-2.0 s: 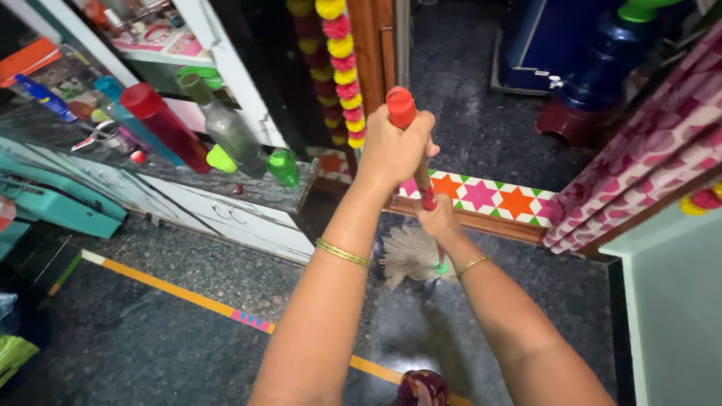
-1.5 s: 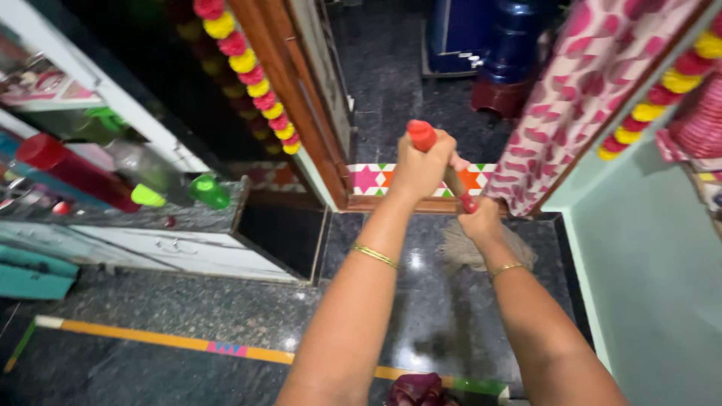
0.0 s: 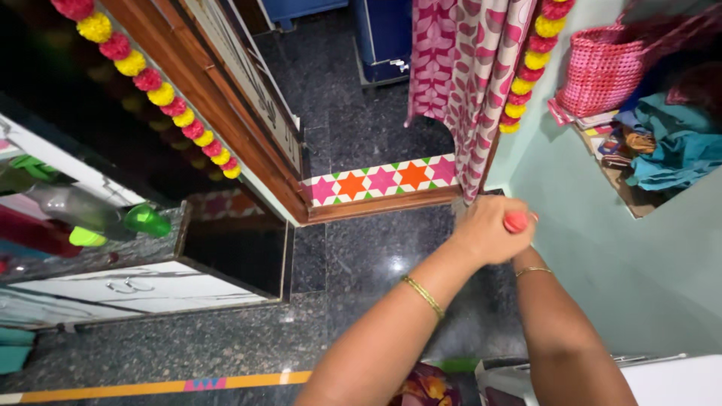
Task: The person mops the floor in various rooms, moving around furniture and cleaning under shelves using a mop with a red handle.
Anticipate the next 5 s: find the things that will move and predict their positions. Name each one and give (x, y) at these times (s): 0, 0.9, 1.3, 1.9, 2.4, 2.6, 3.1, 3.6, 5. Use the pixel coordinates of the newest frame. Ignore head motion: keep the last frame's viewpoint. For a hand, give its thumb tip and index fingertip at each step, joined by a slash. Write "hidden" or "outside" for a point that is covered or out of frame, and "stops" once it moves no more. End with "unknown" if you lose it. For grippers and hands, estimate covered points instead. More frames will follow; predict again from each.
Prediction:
string mop with red handle: (508, 223) (308, 282) (339, 289) (501, 278) (373, 329) (301, 353) outside outside outside
left hand: (535, 217)/(520, 221) (302, 218)/(296, 230) (345, 227)/(334, 229) (496, 224)/(498, 241) (298, 290)/(306, 311) (202, 340)/(211, 364) outside outside outside
right hand: (524, 204)/(495, 202) (295, 276)/(296, 275) (323, 275)/(330, 282) (481, 262)/(491, 268) (368, 311)/(381, 307) (308, 324)/(325, 331) (213, 377)/(214, 364) (325, 391)/(338, 399) outside

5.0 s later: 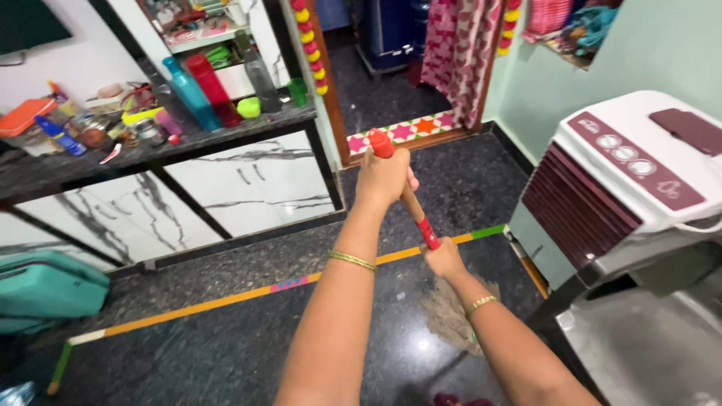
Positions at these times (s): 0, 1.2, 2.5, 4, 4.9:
string mop with red handle: (432, 241) (586, 323) outside outside outside
left hand: (403, 152)/(409, 171) (665, 209)/(646, 234) outside outside (703, 272)/outside
right hand: (423, 245)/(430, 253) (559, 311)/(561, 320) outside outside outside

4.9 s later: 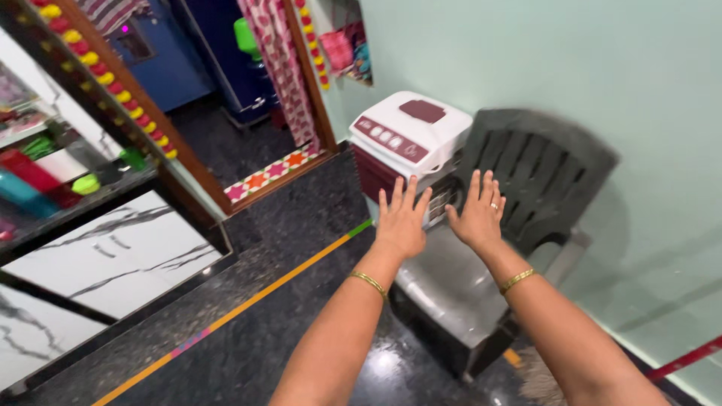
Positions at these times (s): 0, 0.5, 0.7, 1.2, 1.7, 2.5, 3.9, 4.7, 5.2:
white and maroon air cooler: (406, 156) (406, 156) (406, 156) (406, 156) (406, 156) (393, 142) (343, 111) (326, 111) (321, 111)
left hand: (421, 236)/(428, 191) (379, 224)/(382, 180) (364, 206)/(368, 165) (376, 162)/(380, 126) (409, 149)/(413, 120) (413, 144)/(398, 128) (358, 124)/(338, 108) (342, 116)/(318, 102) (335, 113)/(314, 96)
right hand: (446, 212)/(479, 174) (397, 204)/(421, 167) (385, 188)/(407, 154) (393, 162)/(413, 134) (430, 144)/(449, 122) (409, 148)/(423, 131) (342, 112)/(353, 97) (323, 103)/(331, 90) (320, 96)/(327, 86)

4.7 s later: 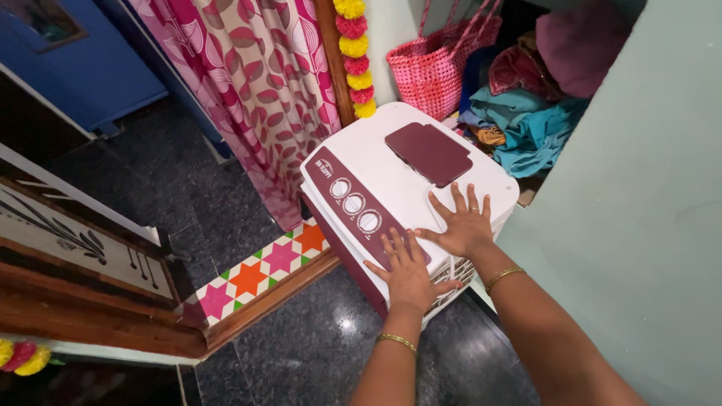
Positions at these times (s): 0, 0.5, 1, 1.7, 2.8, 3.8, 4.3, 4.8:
white and maroon air cooler: (404, 209) (392, 198) (397, 208) stops
left hand: (464, 288)/(405, 232) (444, 269)/(394, 212) (461, 286)/(424, 237) (577, 392)/(599, 335) outside unknown
right hand: (415, 235)/(431, 195) (408, 212)/(421, 179) (465, 279)/(481, 241) (602, 381)/(632, 331) outside outside unknown

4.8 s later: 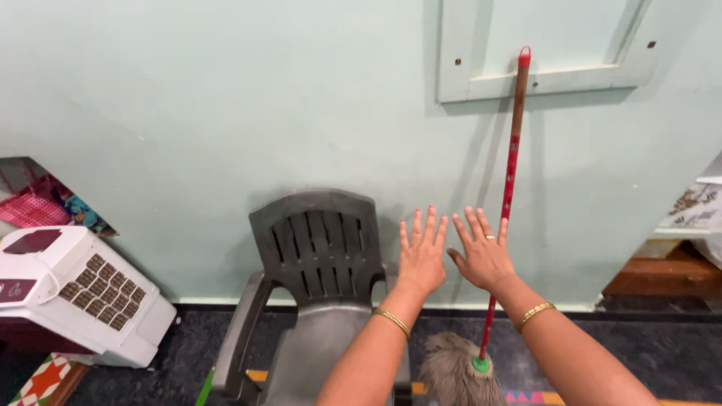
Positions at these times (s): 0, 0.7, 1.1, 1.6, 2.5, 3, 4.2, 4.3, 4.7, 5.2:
string mop with red handle: (504, 220) (504, 220) (495, 239) (478, 325) outside outside outside outside outside (33, 368)
left hand: (437, 258)/(443, 216) (487, 224)/(487, 180) (509, 222)/(470, 204) (480, 288)/(445, 268) outside outside outside outside outside outside
right hand: (450, 253)/(456, 215) (483, 182)/(509, 146) (485, 201)/(488, 201) (444, 298)/(443, 296) outside outside outside outside outside (22, 374)/(41, 365)

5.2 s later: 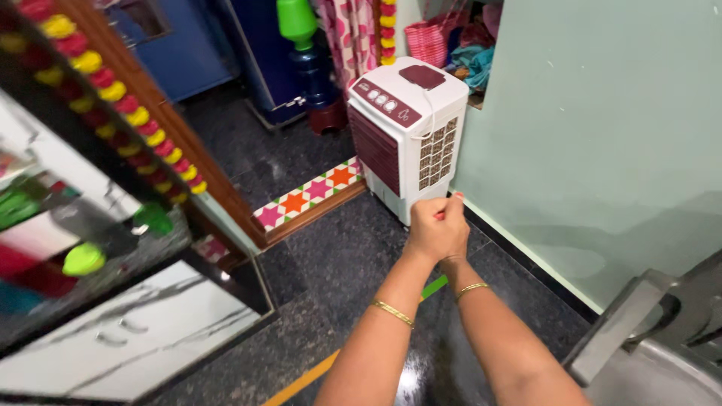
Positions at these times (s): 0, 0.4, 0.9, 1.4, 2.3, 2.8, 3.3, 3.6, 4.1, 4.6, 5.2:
string mop with red handle: (442, 219) (448, 186) (463, 155) (519, 191) (428, 209) (506, 260) (484, 326) (443, 344) outside outside outside
left hand: (457, 198)/(452, 222) (457, 159)/(447, 180) (459, 69)/(453, 101) (516, 101)/(499, 128) (525, 125)/(514, 152) (545, 132)/(533, 173) (475, 253)/(460, 277) (452, 272)/(445, 298) (412, 308)/(412, 345) (506, 369)/outside outside
right hand: (431, 217)/(439, 217) (447, 193)/(449, 196) (462, 157)/(466, 165) (513, 189)/(524, 206) (430, 196)/(435, 197) (496, 241)/(505, 259) (468, 300)/(477, 306) (428, 312)/(436, 320) (392, 369)/(404, 387) outside outside

